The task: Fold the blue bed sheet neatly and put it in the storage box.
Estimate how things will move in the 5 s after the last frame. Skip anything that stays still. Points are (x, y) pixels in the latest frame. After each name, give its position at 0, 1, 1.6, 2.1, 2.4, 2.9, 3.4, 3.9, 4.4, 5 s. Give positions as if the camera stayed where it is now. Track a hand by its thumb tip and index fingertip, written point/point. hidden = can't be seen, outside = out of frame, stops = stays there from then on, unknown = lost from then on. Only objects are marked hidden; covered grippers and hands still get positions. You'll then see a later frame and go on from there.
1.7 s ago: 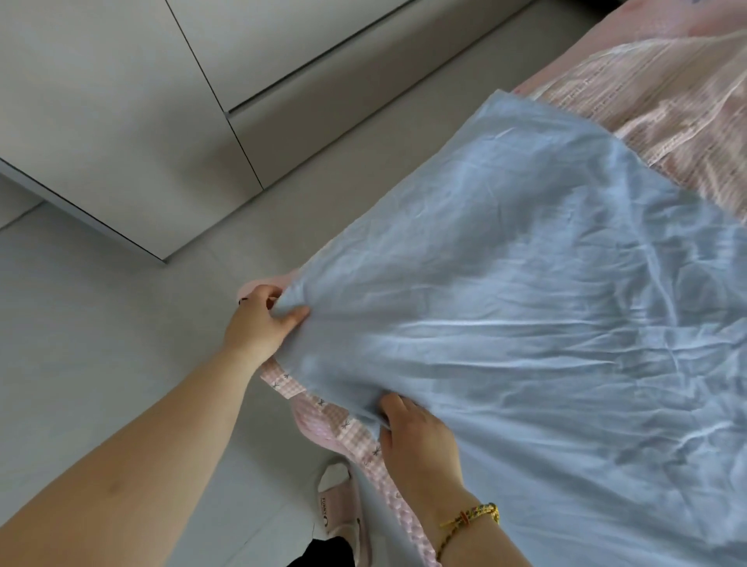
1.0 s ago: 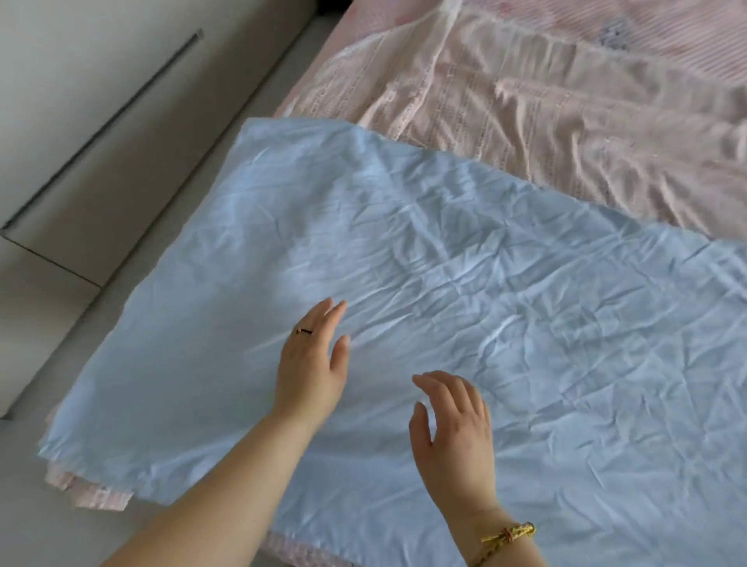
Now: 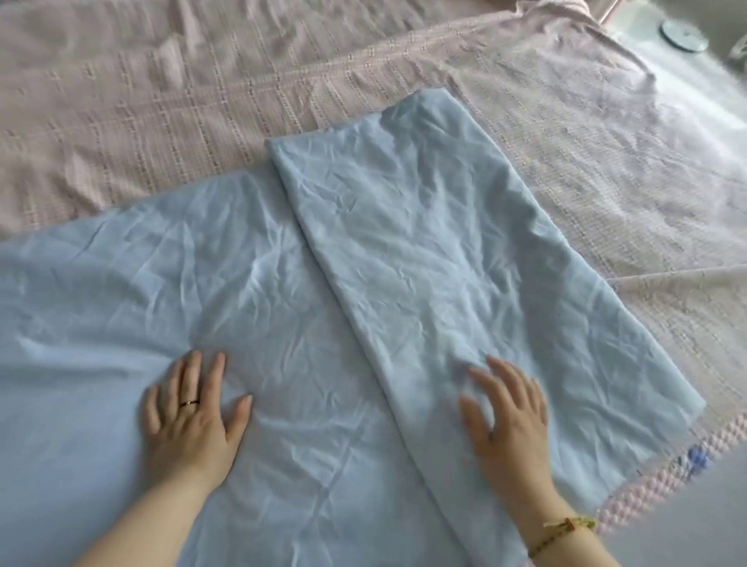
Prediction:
light blue bed sheet: (268, 339) (246, 337) (201, 389) (201, 395) (195, 373) (175, 394) (164, 400) (173, 397) (179, 403) (104, 411)
left hand: (252, 380)/(219, 371) (425, 250)/(410, 181) (80, 441)/(28, 355) (55, 342)/(11, 291) (106, 431)/(80, 403) (24, 441)/(8, 413) (15, 395)/outside (24, 381)/(10, 388) (3, 379)/(6, 386) (330, 351)/(269, 278)
right hand: (459, 379)/(463, 364) (438, 372)/(419, 320) outside/(117, 519) outside (345, 444)/(379, 397) (310, 485)/(343, 450) (255, 402)/(281, 356) (196, 219)/(217, 181) (294, 358)/(319, 323) (256, 558)/(246, 462)

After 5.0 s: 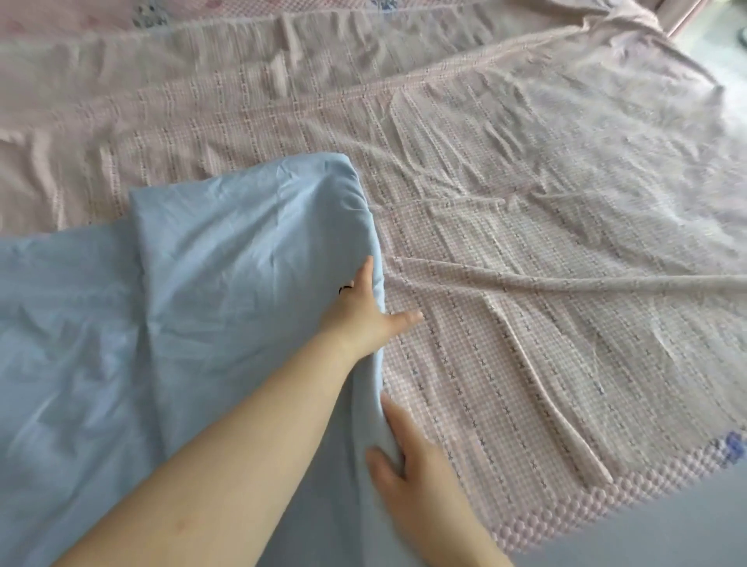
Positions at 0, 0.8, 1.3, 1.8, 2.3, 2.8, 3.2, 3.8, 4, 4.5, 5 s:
light blue bed sheet: (198, 362) outside outside outside outside outside outside outside outside outside outside
left hand: (415, 309)/(368, 252) outside outside outside outside outside outside outside outside outside outside
right hand: (365, 442)/(363, 372) outside outside outside (54, 280)/(97, 252) (31, 191)/(76, 202) (35, 374)/(67, 332) (79, 551)/(128, 486) outside/(128, 552) outside outside/(97, 486)

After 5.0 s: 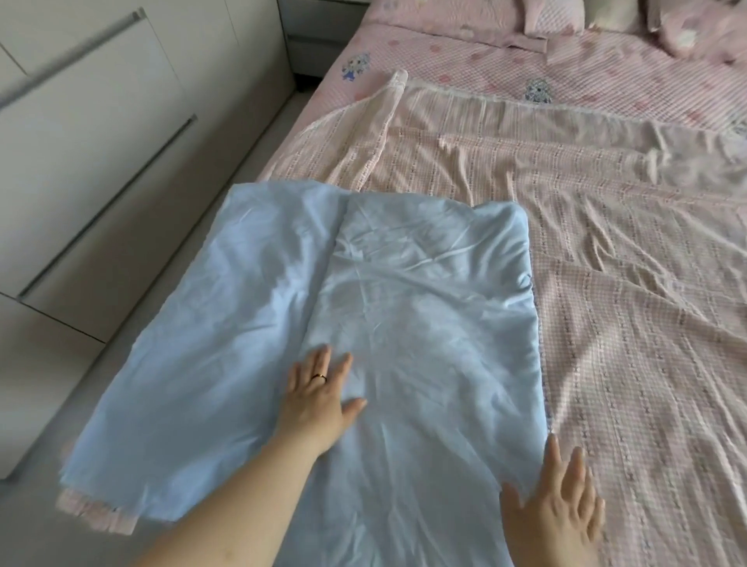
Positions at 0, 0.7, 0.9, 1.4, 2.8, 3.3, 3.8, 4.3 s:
light blue bed sheet: (344, 333) (312, 287) (303, 278) (306, 270) (390, 315) (397, 335) (398, 355) (405, 365)
left hand: (373, 389)/(349, 344) (234, 224)/(212, 208) (248, 206)/(238, 193) (248, 188)/(247, 191) (358, 352)/(352, 328) (385, 437)/(373, 383) (331, 355)/(313, 381) (380, 377)/(389, 393)
right hand: (498, 472)/(543, 423) (318, 242)/(340, 220) (307, 239)/(339, 221) (311, 239)/(339, 226) (451, 246)/(446, 251) (440, 312)/(435, 316) (461, 344)/(444, 351) (428, 499)/(448, 555)

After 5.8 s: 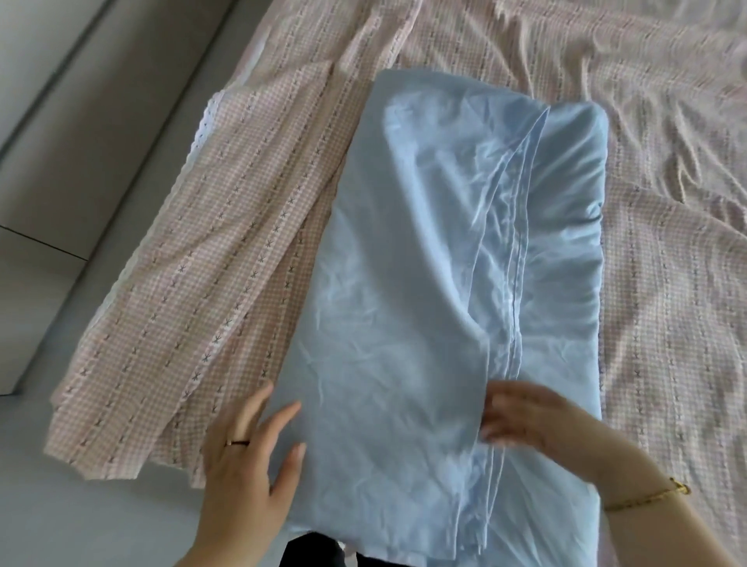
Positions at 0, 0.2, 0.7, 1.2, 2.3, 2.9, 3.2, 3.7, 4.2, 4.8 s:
light blue bed sheet: (449, 304) (443, 293) (455, 267) (449, 259) (458, 323) (456, 332) (467, 344) (550, 197) (489, 176) (486, 190)
left hand: (306, 428)/(303, 396) (385, 345)/(364, 318) (428, 341)/(401, 324) (429, 332)/(400, 309) (347, 442)/(292, 375) (326, 471)/(320, 466) (307, 448)/(312, 452) (362, 142)/(360, 138) (404, 51)/(393, 72) (399, 154)/(369, 162)
right hand: (502, 435)/(463, 410) (489, 243)/(479, 255) (512, 146)/(506, 174) (552, 97)/(543, 104) (482, 464)/(506, 498) (552, 533)/(578, 520) (610, 557)/(595, 556) outside (618, 126)/(611, 129) (576, 197)/(572, 213)

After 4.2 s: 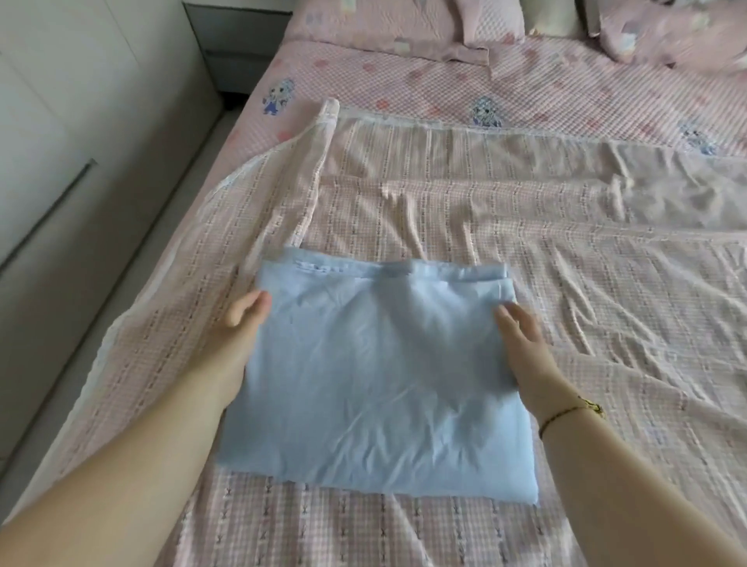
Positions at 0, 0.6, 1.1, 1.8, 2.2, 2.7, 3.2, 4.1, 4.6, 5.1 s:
light blue bed sheet: (383, 374) (389, 378) outside hidden hidden hidden hidden hidden hidden hidden
left hand: (274, 285)/(276, 289) (293, 362)/(272, 362) (276, 425)/(255, 411) unknown
right hand: (492, 309)/(491, 303) (474, 378)/(479, 386) outside unknown

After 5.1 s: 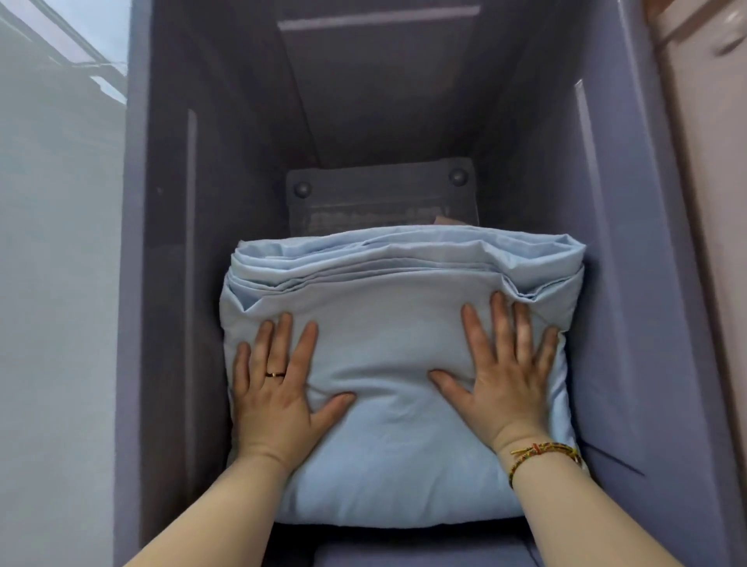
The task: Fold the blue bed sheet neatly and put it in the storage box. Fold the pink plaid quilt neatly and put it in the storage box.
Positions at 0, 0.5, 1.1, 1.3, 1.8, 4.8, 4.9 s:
right hand: (424, 353)/(459, 309) (431, 359)/(459, 291) unknown

